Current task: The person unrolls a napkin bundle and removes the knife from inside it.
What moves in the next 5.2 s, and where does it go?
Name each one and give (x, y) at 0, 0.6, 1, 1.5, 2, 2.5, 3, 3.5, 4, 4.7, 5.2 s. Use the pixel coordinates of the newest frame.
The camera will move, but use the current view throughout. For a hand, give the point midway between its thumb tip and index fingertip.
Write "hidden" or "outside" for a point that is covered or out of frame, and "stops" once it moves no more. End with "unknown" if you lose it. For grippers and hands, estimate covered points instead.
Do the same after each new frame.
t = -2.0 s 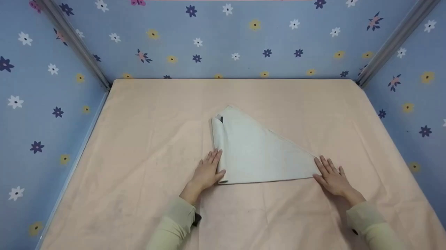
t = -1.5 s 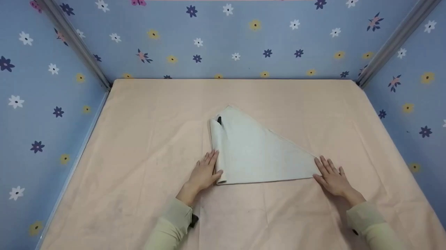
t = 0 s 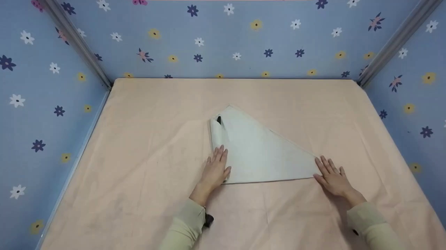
black table knife: (220, 120) (220, 120) (218, 121) (217, 121) (216, 122) (215, 122) (214, 123) hidden hidden hidden (207, 126)

